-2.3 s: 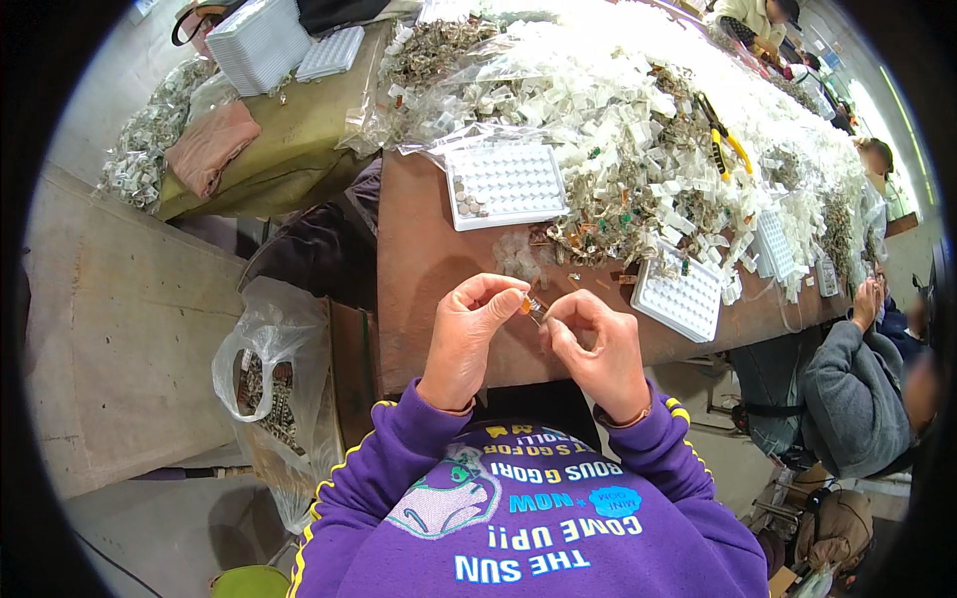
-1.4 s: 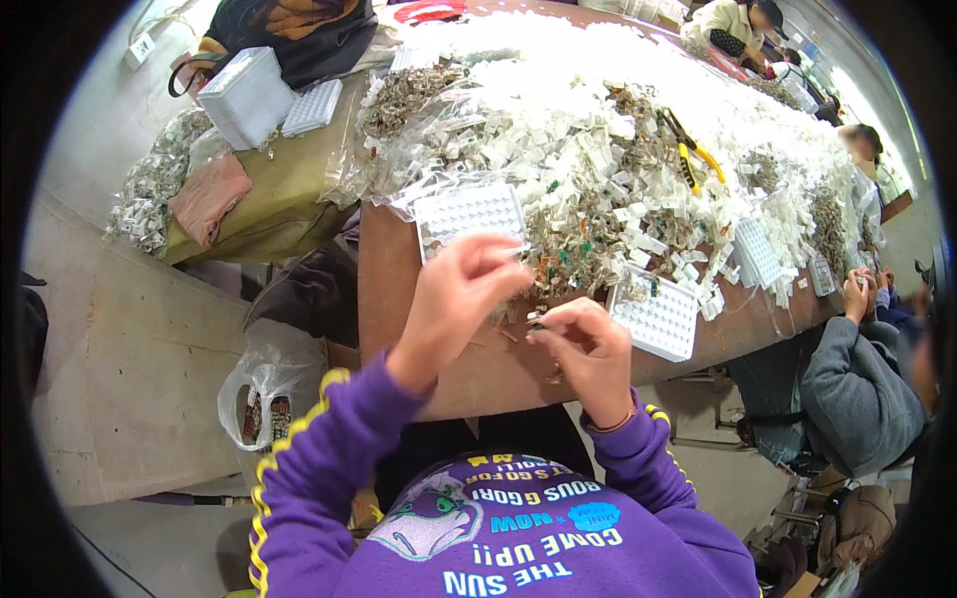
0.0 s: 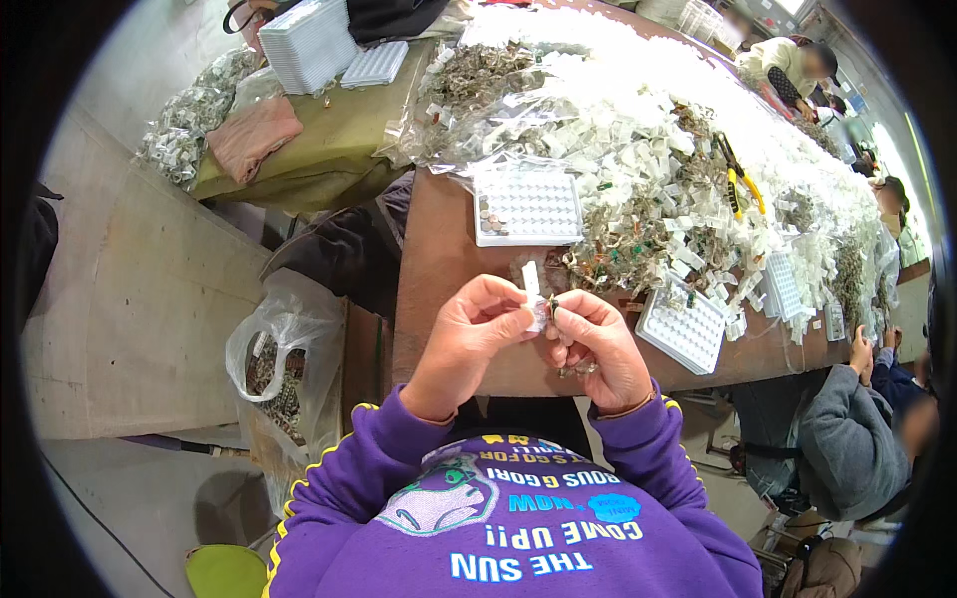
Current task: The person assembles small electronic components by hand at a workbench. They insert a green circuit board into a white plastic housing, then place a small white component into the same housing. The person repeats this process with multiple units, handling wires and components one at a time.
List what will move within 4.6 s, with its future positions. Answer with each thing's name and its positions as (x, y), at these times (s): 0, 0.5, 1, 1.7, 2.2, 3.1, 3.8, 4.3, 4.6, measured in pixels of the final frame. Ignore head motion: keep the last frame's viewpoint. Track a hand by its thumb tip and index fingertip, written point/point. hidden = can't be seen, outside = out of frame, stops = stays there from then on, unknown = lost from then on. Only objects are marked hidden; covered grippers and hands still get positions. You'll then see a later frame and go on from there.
green circuit board with LED wire: (552, 306) (549, 329) (529, 334) (527, 337) (520, 330) (488, 298) (487, 299) (496, 302) (497, 306)
white hinged plastic housing: (534, 298) (552, 317) (529, 311) (519, 311) (509, 308) (486, 283) (484, 284) (491, 286) (492, 287)
left hand: (522, 313)/(521, 302) (542, 342)/(535, 323) (530, 324)/(521, 318) (524, 327)/(511, 322) (508, 320)/(500, 317) (470, 291)/(479, 287) (469, 295)/(478, 288) (477, 297)/(484, 290) (483, 299)/(488, 291)
right hand: (560, 311)/(549, 311) (554, 347)/(556, 342) (540, 348)/(539, 345) (536, 349)/(539, 340) (535, 345)/(538, 342) (513, 220)/(511, 215) (495, 192)/(493, 181) (514, 296)/(511, 285) (506, 307)/(500, 293)

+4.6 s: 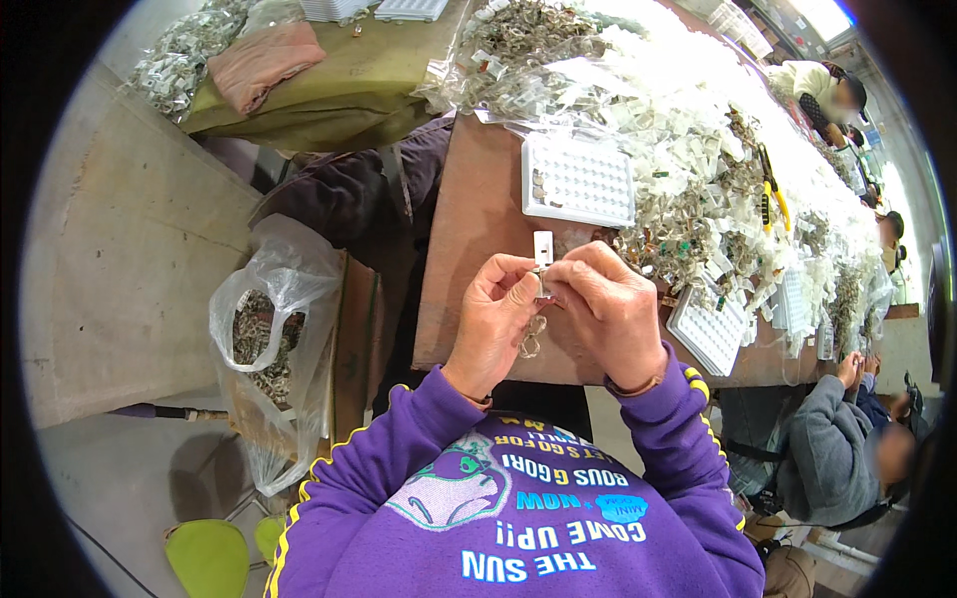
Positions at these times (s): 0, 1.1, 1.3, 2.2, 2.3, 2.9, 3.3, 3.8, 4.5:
white hinged plastic housing: (543, 263) (538, 262) (538, 262) (551, 273) (547, 269) (538, 260) (562, 292) (558, 300) (569, 302)
silver button battery: hidden hidden (557, 167) (543, 278) (544, 278) hidden hidden hidden hidden
left hand: (528, 275)/(532, 266) (518, 268)/(526, 266) (516, 269)/(524, 266) (534, 280)/(537, 272) (532, 279)/(537, 272) (521, 272)/(528, 266) (542, 280)/(561, 277) (535, 279)/(566, 275) (550, 299)/(564, 291)
right hand: (557, 288)/(556, 273) (542, 171)/(542, 163) (558, 164)/(558, 160) (570, 293)/(554, 279) (559, 298)/(553, 290) (551, 309)/(540, 277) (570, 284)/(573, 268) (563, 313)/(564, 284) (574, 314)/(571, 284)

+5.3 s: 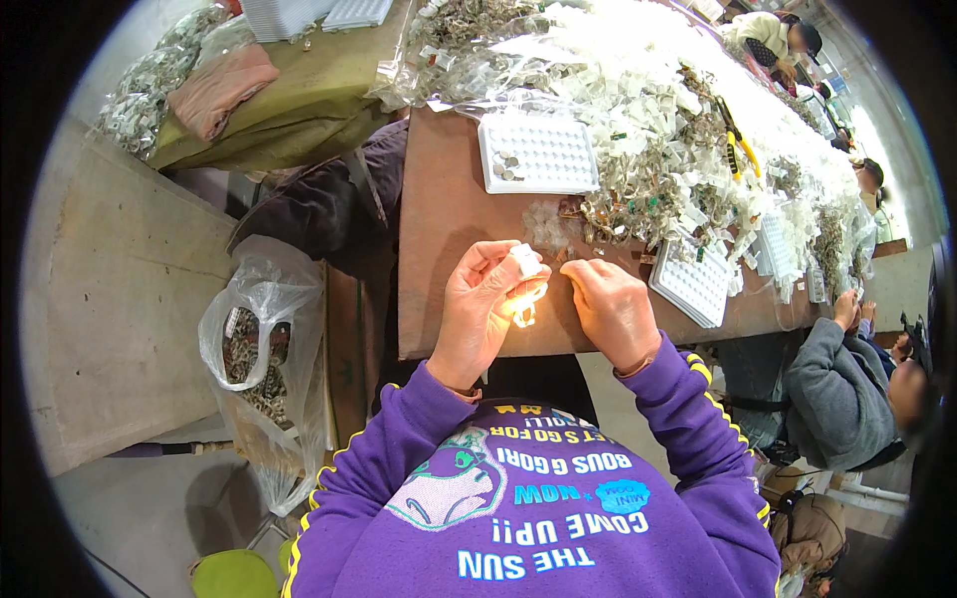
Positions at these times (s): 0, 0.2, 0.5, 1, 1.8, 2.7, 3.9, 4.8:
white hinged plastic housing: (526, 263) (534, 268) (535, 269) (538, 271) (539, 277) (541, 281) hidden hidden
small clear plastic tab: hidden (571, 261) (559, 281) (554, 270) (553, 267) (553, 274) hidden hidden
left hand: (509, 265)/(514, 251) (514, 266)/(518, 254) (520, 269)/(525, 257) (521, 266)/(532, 253) (522, 264)/(537, 262) (530, 270)/(543, 266) (625, 135)/(649, 103) (578, 203)/(577, 182)
right hand: (581, 287)/(570, 272) (581, 277)/(576, 252) (575, 271)/(568, 258) (560, 269)/(559, 260) (564, 276)/(561, 263) (557, 276)/(562, 273) (633, 300)/(636, 295) (631, 227)/(639, 200)

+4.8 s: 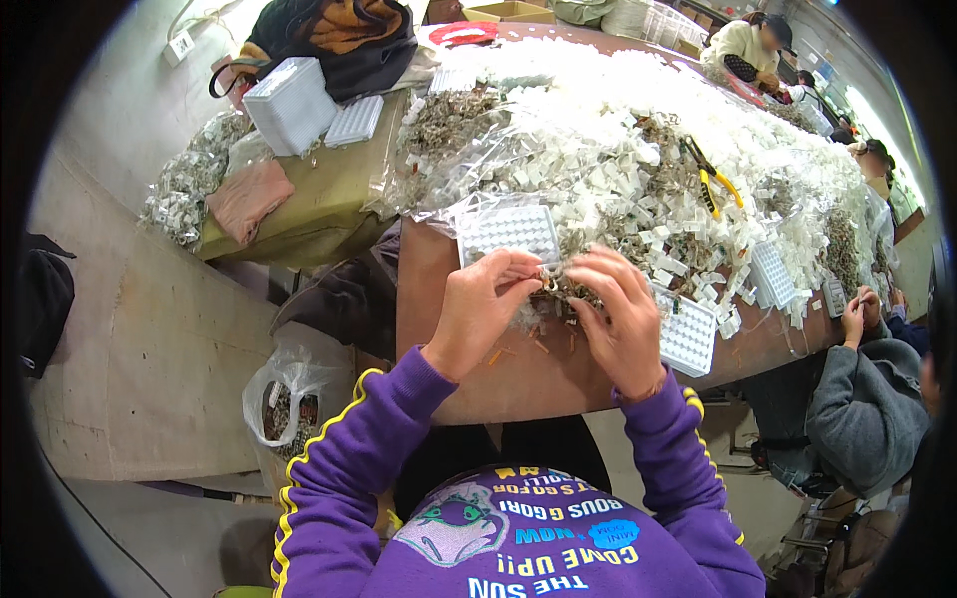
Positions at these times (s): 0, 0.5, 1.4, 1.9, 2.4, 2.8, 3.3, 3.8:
green circuit board with LED wire: (549, 280) (526, 320) (526, 351) (517, 352) (504, 350) (505, 354) (504, 351) (493, 352)
left hand: (535, 283)/(532, 264) (506, 319)/(506, 299) (512, 344)/(512, 330) (507, 344)/(503, 328) (489, 332)/(496, 347) (486, 337)/(490, 345) (486, 335)/(489, 340) (466, 331)/(467, 317)
right hand: (582, 297)/(578, 272) (555, 334)/(555, 321) (544, 353)/(544, 346) (530, 360)/(531, 351) (522, 365)/(516, 366) (520, 371)/(514, 372) (520, 371)/(515, 372) (546, 354)/(545, 322)

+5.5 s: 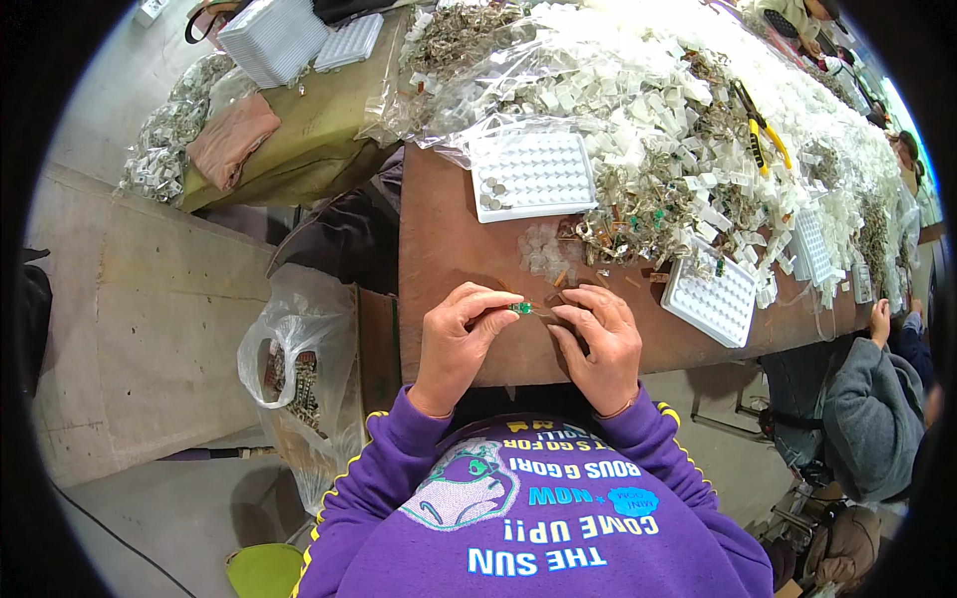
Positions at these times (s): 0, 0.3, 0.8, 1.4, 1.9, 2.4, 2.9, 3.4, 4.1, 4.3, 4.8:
green circuit board with LED wire: (522, 308) (527, 314) (529, 313) (529, 313) (529, 313) (529, 313) (529, 313) (564, 284) (549, 299) (544, 302) (556, 304)
green circuit board with LED wire: (299, 87) (299, 87) (297, 76) (296, 57) (313, 59) (328, 61) (343, 78) (484, 263) (515, 313) (517, 313) (531, 320)
left hand: (511, 316)/(516, 300) (496, 314)/(498, 292) (308, 102)/(305, 84) (279, 61)/(302, 55) (298, 57)/(331, 50) (312, 58)/(346, 56) (328, 72)/(359, 74) (469, 241)/(497, 250) (499, 289)/(530, 295) (499, 289)/(529, 294) (510, 298)/(538, 299)

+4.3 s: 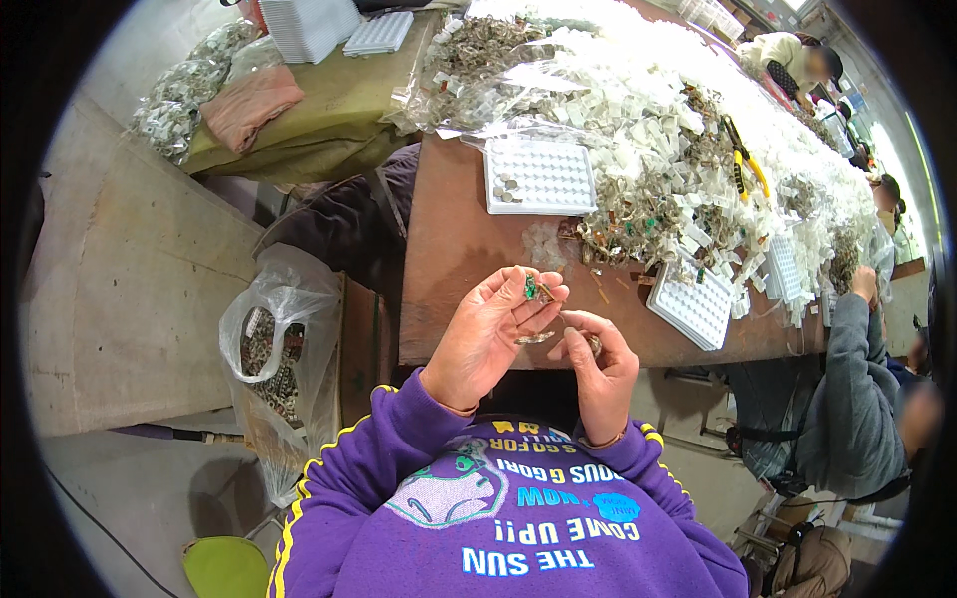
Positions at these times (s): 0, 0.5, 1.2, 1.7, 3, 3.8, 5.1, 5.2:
green circuit board with LED wire: (529, 289) (543, 296) (555, 295) (556, 295) (528, 279) hidden hidden hidden
left hand: (509, 270)/(536, 277) (517, 280)/(543, 284) (526, 283)/(556, 280) (526, 283)/(554, 279) (497, 268)/(522, 273) (341, 52)/(335, 40) (594, 149)/(589, 141) (597, 138)/(595, 130)
right hand: (568, 334)/(563, 316) (583, 324)/(582, 304) (578, 333)/(576, 312) (571, 336)/(572, 311) (537, 350)/(554, 311) (558, 331)/(564, 314) (559, 324)/(565, 320) (559, 322)/(565, 318)

